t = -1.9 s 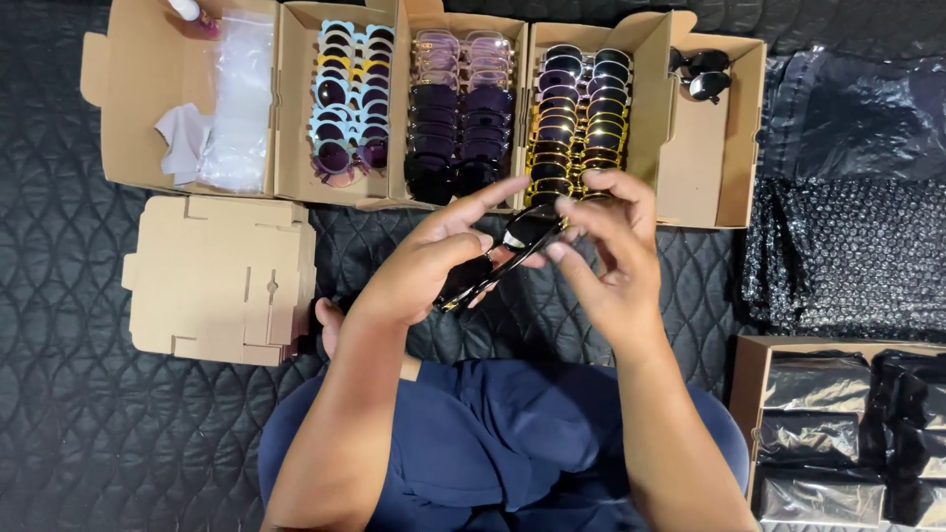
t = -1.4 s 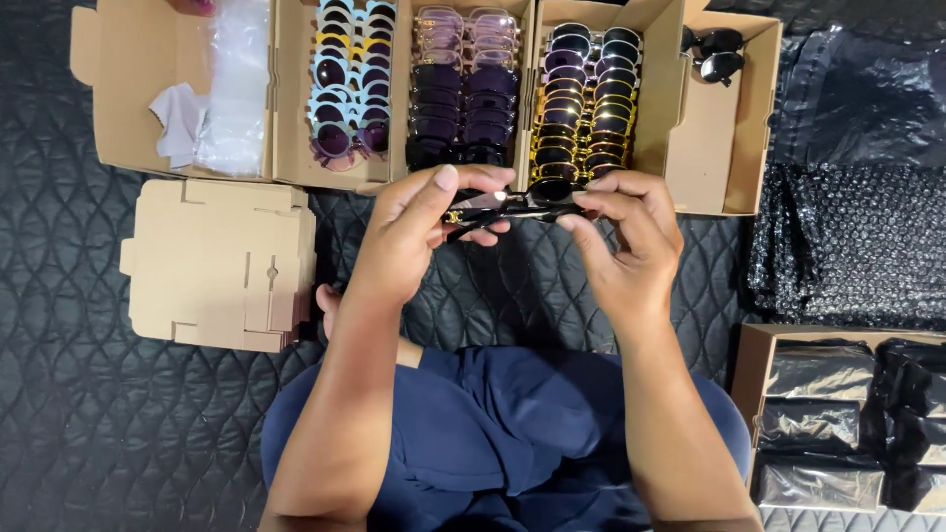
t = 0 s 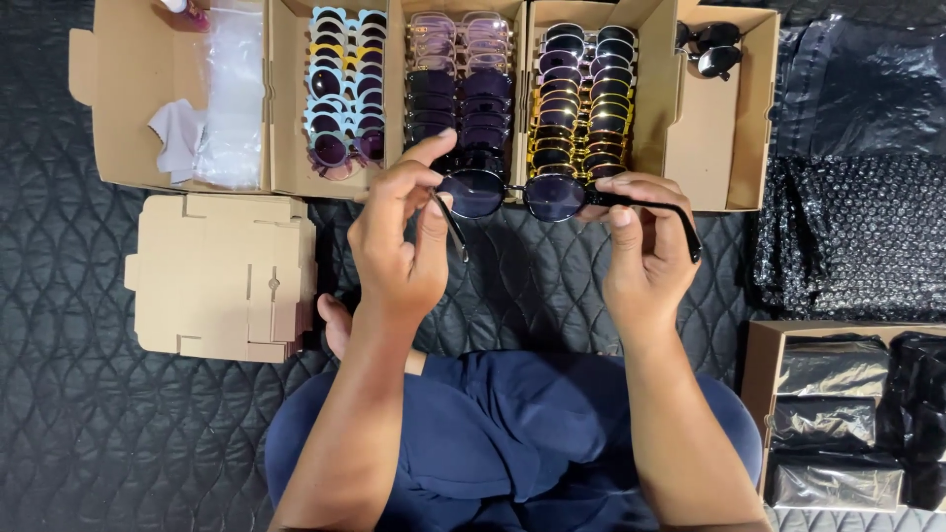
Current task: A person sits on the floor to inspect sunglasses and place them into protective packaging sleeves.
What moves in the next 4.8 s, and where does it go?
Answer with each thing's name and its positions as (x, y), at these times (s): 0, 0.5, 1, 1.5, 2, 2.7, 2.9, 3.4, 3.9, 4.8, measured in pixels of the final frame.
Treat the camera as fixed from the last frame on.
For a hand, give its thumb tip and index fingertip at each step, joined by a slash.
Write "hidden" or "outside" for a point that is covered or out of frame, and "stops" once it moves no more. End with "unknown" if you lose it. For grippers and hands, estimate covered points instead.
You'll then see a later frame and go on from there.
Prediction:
black oval sunglasses: (516, 195) (528, 180) (522, 198) (548, 225) (575, 217) (573, 218) (551, 204) (525, 211) (549, 220) (527, 203)
left hand: (432, 189)/(442, 180) (452, 189)/(452, 189) (466, 200)/(459, 184) (546, 261)/(544, 230) (537, 250)/(546, 209) (527, 247)/(534, 207) (506, 224)/(511, 188) (458, 184)/(468, 165) (484, 195)/(482, 173) (432, 173)/(448, 158)
right hand: (623, 205)/(615, 190) (643, 207)/(640, 186) (642, 197)/(622, 183) (579, 197)/(600, 179) (594, 188)/(599, 192) (746, 208)/(600, 203) (741, 213)/(604, 189) (602, 207)/(599, 192) (587, 239)/(612, 219) (570, 215)/(589, 207)

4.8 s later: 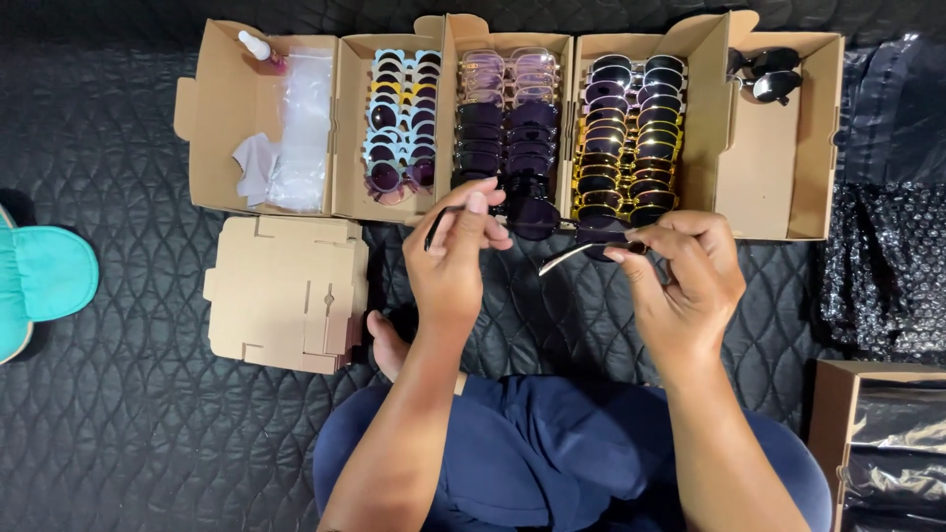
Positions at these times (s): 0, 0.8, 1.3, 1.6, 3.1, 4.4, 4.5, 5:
black oval sunglasses: (568, 228) (594, 227) (598, 227) (588, 232) (582, 187) (592, 228) (587, 224) (584, 215)
left hand: (477, 199)/(493, 184) (521, 219)/(527, 202) (573, 256)/(540, 228) (578, 242)/(528, 229) (516, 225)/(521, 210) (569, 245)/(548, 227) (556, 241)/(546, 222) (512, 222)/(539, 204)
right hand: (611, 240)/(630, 233) (668, 213)/(675, 209) (688, 201)/(666, 201) (604, 229)/(656, 219) (676, 239)/(673, 209) (599, 233)/(648, 194) (612, 230)/(647, 194) (663, 222)/(654, 193)

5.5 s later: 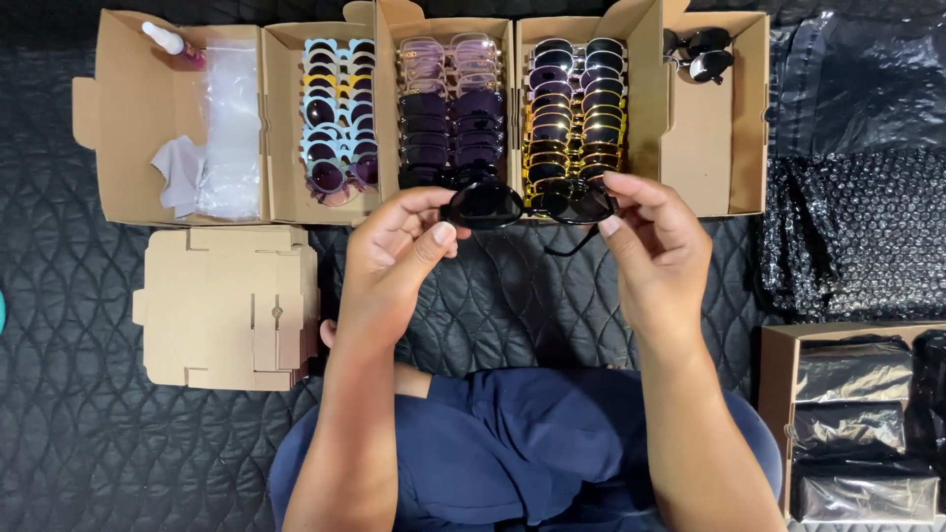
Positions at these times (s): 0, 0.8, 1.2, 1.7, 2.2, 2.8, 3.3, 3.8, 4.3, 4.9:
black oval sunglasses: (529, 204) (449, 231) (432, 241) (426, 238) (426, 238) (488, 185) (512, 179) (554, 216) (564, 258) (549, 270)
left hand: (445, 231)/(451, 195) (386, 199)/(410, 142) (384, 177)/(422, 132) (358, 174)/(407, 128) (354, 174)/(399, 128) (416, 178)/(404, 151) (449, 227)/(437, 172) (499, 259)/(533, 254) (574, 333)/(570, 291) (577, 335)/(561, 285)
right hand: (598, 214)/(613, 174) (525, 271)/(514, 270) (487, 294)/(469, 302) (487, 287)/(473, 297) (499, 284)/(480, 293) (549, 246)/(566, 228) (605, 215)/(610, 193) (634, 194)/(629, 160) (596, 188)/(576, 178) (556, 203)/(543, 172)

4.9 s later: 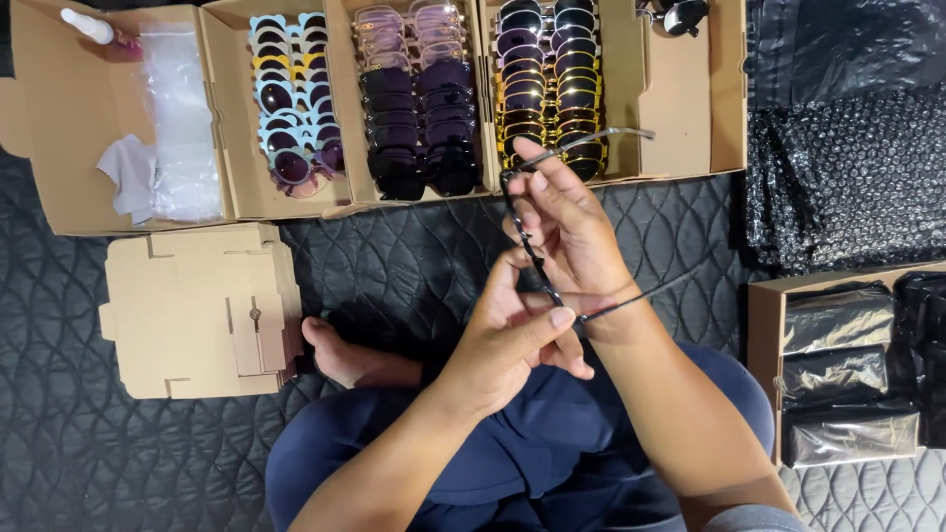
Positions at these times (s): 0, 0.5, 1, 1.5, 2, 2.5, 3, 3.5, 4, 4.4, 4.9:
black oval sunglasses: (532, 248) (415, 213) (481, 231) (482, 210) (488, 208) (491, 211) (493, 199) (476, 142) (482, 136) (477, 187) (478, 203)
left hand: (565, 314)/(546, 263) (487, 240)/(439, 212) (399, 205)/(412, 190) (385, 181)/(411, 166) (388, 185)/(409, 152) (396, 192)/(416, 155) (421, 195)/(411, 160) (417, 184)/(405, 175) (407, 187)/(406, 190) (406, 184)/(390, 160) (383, 177)/(388, 147)
right hand: (535, 177)/(518, 145) (516, 207)/(502, 187) (548, 180)/(539, 156) (572, 171)/(580, 137) (575, 166)/(586, 143) (566, 167)/(574, 150) (573, 173)/(582, 130) (554, 170)/(560, 157) (560, 173)/(570, 162) (560, 171)/(567, 146) (563, 169)/(564, 143)

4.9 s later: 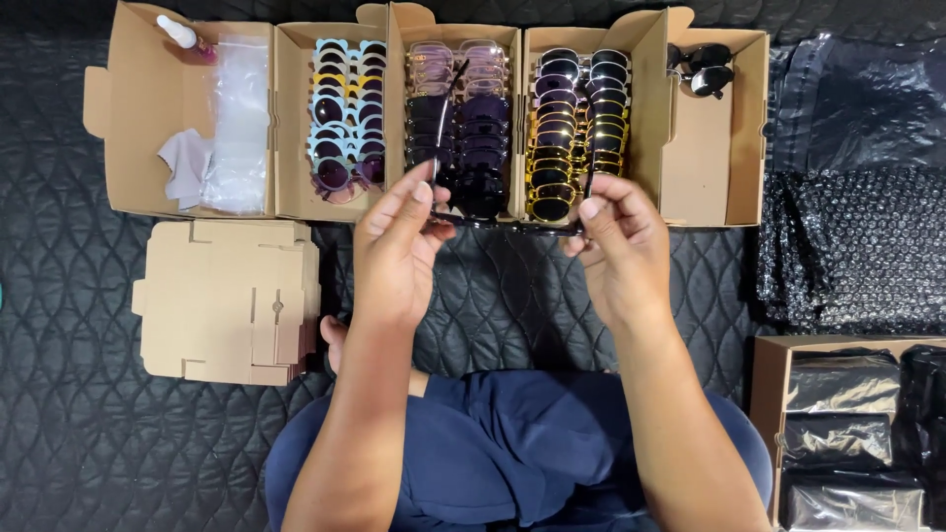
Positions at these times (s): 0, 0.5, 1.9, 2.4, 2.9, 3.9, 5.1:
black oval sunglasses: (507, 225) (495, 217) (553, 183) (556, 200) (593, 243) (531, 234) (537, 246)
light gray cleaning cloth: (186, 164) (186, 164) (188, 149) (158, 103) (520, 275) (476, 264) (401, 223)
left hand: (425, 191)/(431, 165) (448, 214)/(454, 203) (170, 169)/(164, 171) (170, 128)/(114, 117) (485, 265)/(491, 220) (479, 273)/(473, 228) (381, 204)/(403, 192)
right hand: (589, 202)/(592, 179) (600, 203)/(596, 179) (544, 237)/(548, 225) (549, 245)/(553, 232) (541, 281)/(549, 263) (552, 254)/(534, 248) (522, 274)/(506, 260)

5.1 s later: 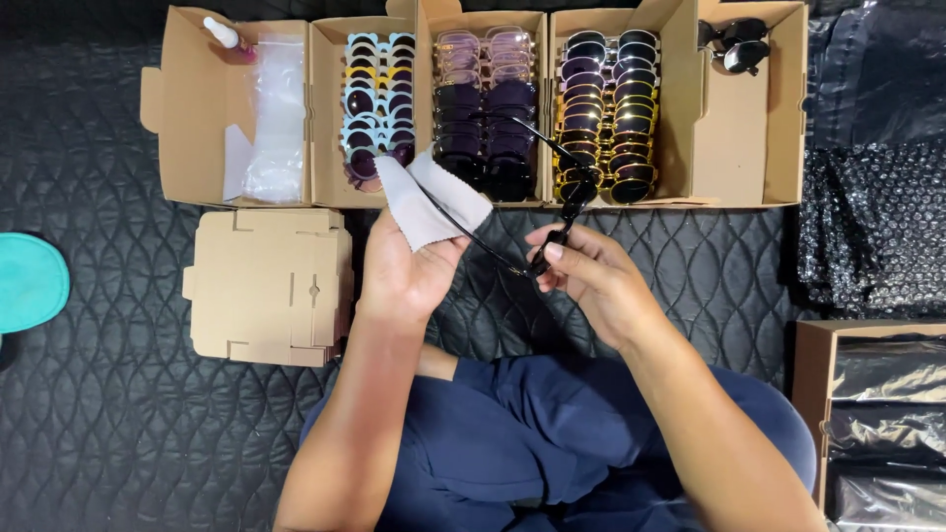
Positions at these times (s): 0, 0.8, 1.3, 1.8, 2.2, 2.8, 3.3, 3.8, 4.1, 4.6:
black oval sunglasses: (562, 222) (580, 206) (575, 210) (585, 205) (571, 211) (564, 214) (564, 215) (579, 210) stops
light gray cleaning cloth: (429, 199) (508, 221) (502, 213) (530, 216) (490, 207) (440, 189) (436, 195) (537, 238) (516, 222) (516, 224)
left hand: (409, 186)/(430, 174) (518, 229)/(514, 216) (526, 232)/(514, 209) (550, 250)/(532, 208) (502, 228)/(490, 212) (408, 181)/(428, 184) (405, 190)/(425, 194) (538, 248)/(529, 232) (521, 234)/(513, 220) (524, 238)/(516, 220)
right hand: (547, 249)/(531, 238) (563, 229)/(554, 208) (563, 228)/(550, 210) (566, 228)/(559, 208) (565, 230)/(547, 215) (559, 234)/(541, 218) (558, 239)/(542, 217) (570, 230)/(559, 206) stops

